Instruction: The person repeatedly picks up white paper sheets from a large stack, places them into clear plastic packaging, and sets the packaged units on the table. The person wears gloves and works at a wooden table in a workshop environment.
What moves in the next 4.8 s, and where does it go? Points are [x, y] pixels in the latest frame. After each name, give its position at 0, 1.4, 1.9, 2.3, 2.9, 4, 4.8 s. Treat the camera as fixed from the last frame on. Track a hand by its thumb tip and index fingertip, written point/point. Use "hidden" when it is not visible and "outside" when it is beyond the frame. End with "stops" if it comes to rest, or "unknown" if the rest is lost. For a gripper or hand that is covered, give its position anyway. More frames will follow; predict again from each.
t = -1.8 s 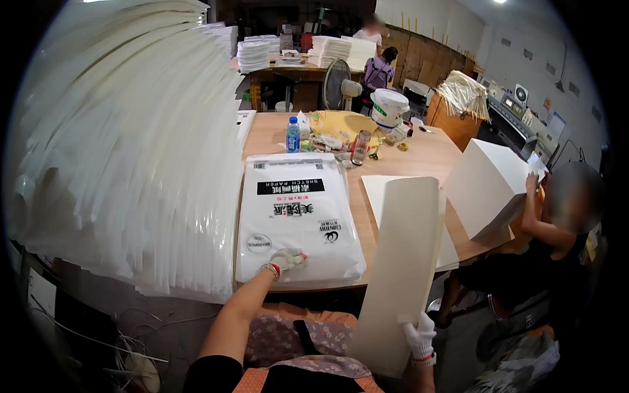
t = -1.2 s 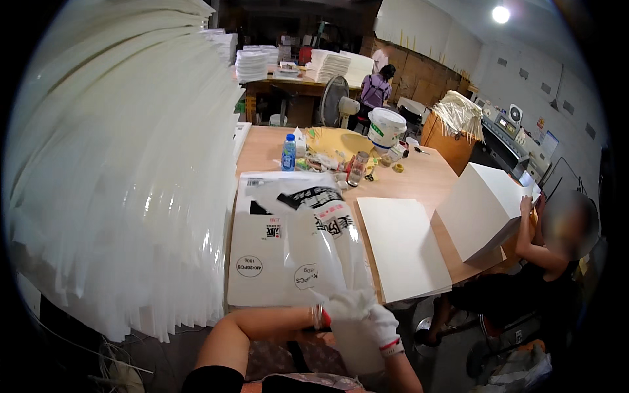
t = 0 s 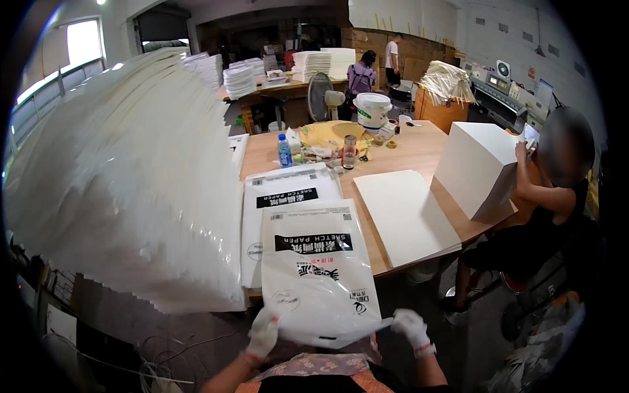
white paper sheets: [404, 214] [404, 214] [405, 215] [388, 255] [383, 278] [330, 272] [326, 268]
clear printed plastic bag: [280, 199] [280, 199] [280, 199] [280, 199] [294, 223] [320, 212] [326, 267]
left hand: [275, 318]/[279, 319] [192, 346]/[191, 344] [285, 315]/[284, 312] [359, 269]/[364, 265] [304, 271]/[298, 264] [315, 265]/[317, 255] [268, 328]/[271, 325]
right hand: [396, 321]/[394, 314] [377, 248]/[375, 221] [400, 257]/[404, 247] [394, 286]/[392, 276] [393, 288]/[392, 285] [374, 250]/[378, 244] [391, 332]/[392, 335]

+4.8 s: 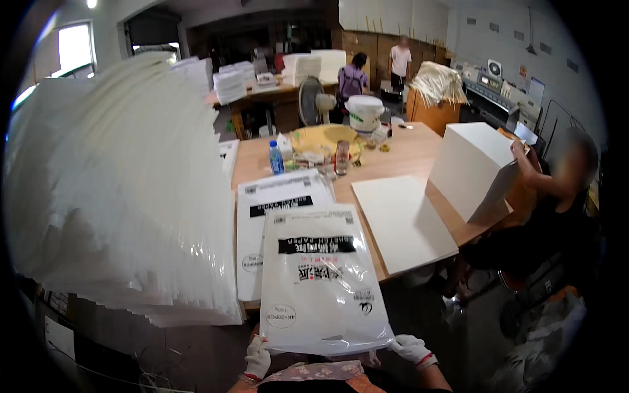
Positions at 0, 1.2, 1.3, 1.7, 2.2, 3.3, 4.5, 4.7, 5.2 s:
white paper sheets: [319, 278] [48, 131] [56, 123] hidden hidden hidden hidden hidden hidden
clear printed plastic bag: [319, 278] [48, 131] [56, 123] hidden hidden hidden hidden hidden hidden
white paper sheets: [402, 221] [402, 221] [402, 221] [402, 221] [403, 214] [387, 267] [342, 300] [321, 280] [307, 276]
clear printed plastic bag: [275, 201] [275, 201] [275, 201] [275, 201] [275, 201] [275, 201] [289, 234] [310, 227] [308, 250]
right hand: [390, 338]/[391, 341] [102, 51]/[112, 76] [143, 72]/[138, 82] [383, 279]/[392, 254] [387, 269]/[394, 256] [404, 290]/[399, 287] [364, 307]/[376, 301] [371, 276]/[382, 270] [368, 302]/[374, 293]

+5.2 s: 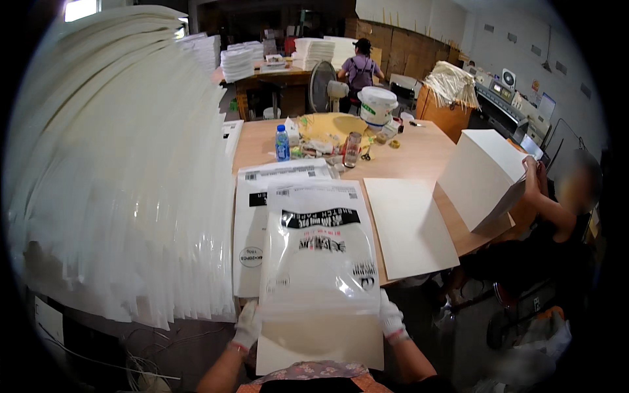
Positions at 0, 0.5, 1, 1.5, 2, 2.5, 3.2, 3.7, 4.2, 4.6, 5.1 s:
white paper sheets: [319, 285] [344, 324] [356, 365] [71, 47] hidden hidden hidden hidden hidden hidden hidden
clear printed plastic bag: [318, 251] [325, 288] [321, 260] hidden hidden hidden hidden hidden hidden hidden hidden
white paper sheets: [409, 226] [409, 226] [409, 226] [409, 226] [409, 226] [409, 226] [384, 299] [405, 289] [343, 295] [325, 269] [322, 294]
clear printed plastic bag: [252, 226] [252, 226] [252, 226] [252, 226] [252, 226] [252, 226] [252, 226] [303, 234] [285, 220] [321, 230] [336, 292]
left hand: [262, 310]/[264, 304] [269, 357]/[272, 352] [267, 392]/outside unknown
right hand: [372, 309]/[379, 300] [400, 348]/[406, 332] [362, 289]/[347, 281] outside/[100, 3] [341, 207]/[332, 191] [397, 284]/[401, 277] [418, 310]/[402, 310] [408, 315]/[409, 309] [372, 332]/[382, 327] [381, 280]/[391, 275] [373, 348]/[385, 328]

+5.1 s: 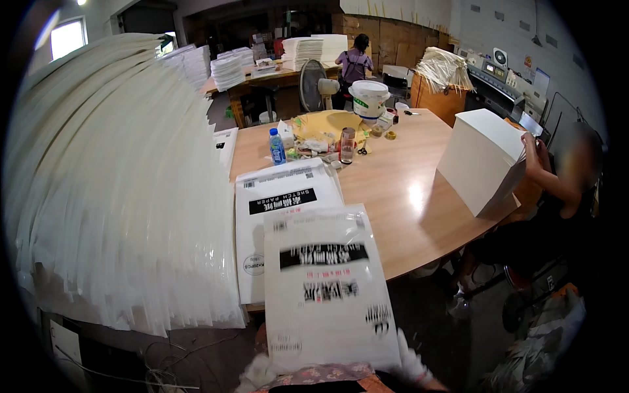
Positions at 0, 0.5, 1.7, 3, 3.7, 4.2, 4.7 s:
clear printed plastic bag: [324, 293] [319, 278] [27, 130] hidden hidden hidden hidden
right hand: [381, 343]/[391, 321] [405, 326]/[401, 317] [44, 65]/[65, 78] [352, 306]/[350, 304] [358, 312]/[355, 309] stops

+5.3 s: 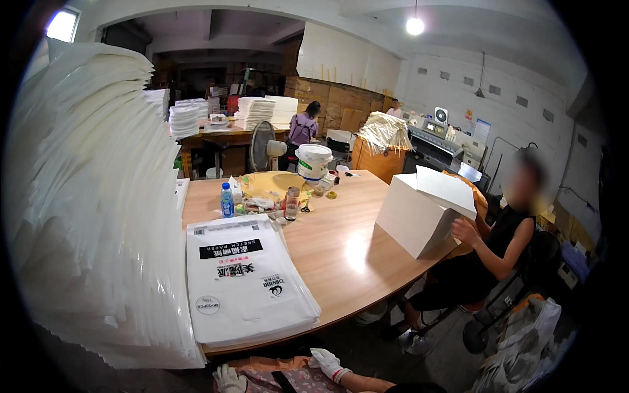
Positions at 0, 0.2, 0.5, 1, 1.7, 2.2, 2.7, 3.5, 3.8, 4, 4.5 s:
white paper sheets: [445, 189] [445, 189] [445, 189] [445, 189] [445, 189] [445, 189] [364, 245] [361, 311] [354, 323] [355, 315] [287, 321]
left hand: [240, 376]/[236, 372] [240, 373]/[237, 370] [241, 376]/[235, 370] [241, 377]/[233, 370] [237, 379]/[230, 373] [234, 383]/[227, 375] [231, 392]/[220, 380] [324, 350]/[318, 331] [296, 340]/[290, 331] [249, 318]/[241, 313] [267, 259]/[271, 258]
right hand: [315, 352]/[311, 351] [315, 352]/[312, 351] [315, 352]/[311, 351] [315, 352]/[311, 351] [321, 355]/[316, 354] [367, 319]/[372, 304] [351, 308]/[354, 291] [369, 331]/[358, 332] [352, 338]/[351, 334] [367, 337]/[366, 332] [339, 358]/[343, 354]

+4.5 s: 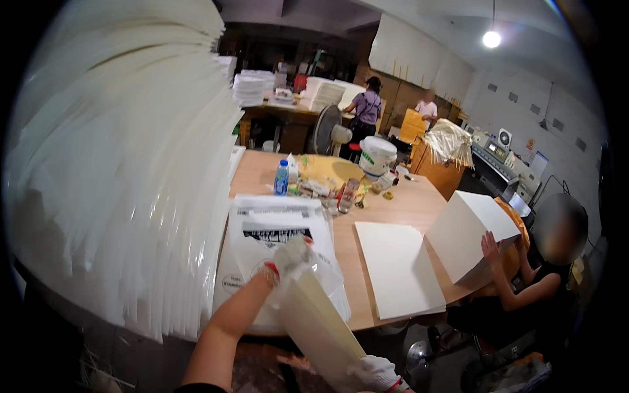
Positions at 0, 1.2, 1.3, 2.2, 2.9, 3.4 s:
white paper sheets: [319, 329] [328, 339] [330, 342] [355, 350] [72, 33] hidden
clear printed plastic bag: [285, 255] [298, 288] [300, 292] [326, 315] [61, 28] hidden
left hand: [310, 251]/[314, 250] [236, 331]/[236, 323] [235, 332]/[235, 324] [312, 363]/[318, 368] unknown
right hand: [352, 370]/[358, 367] [344, 333]/[347, 320] [346, 342]/[348, 329] [343, 353]/[337, 347] outside [363, 295]/[365, 273]

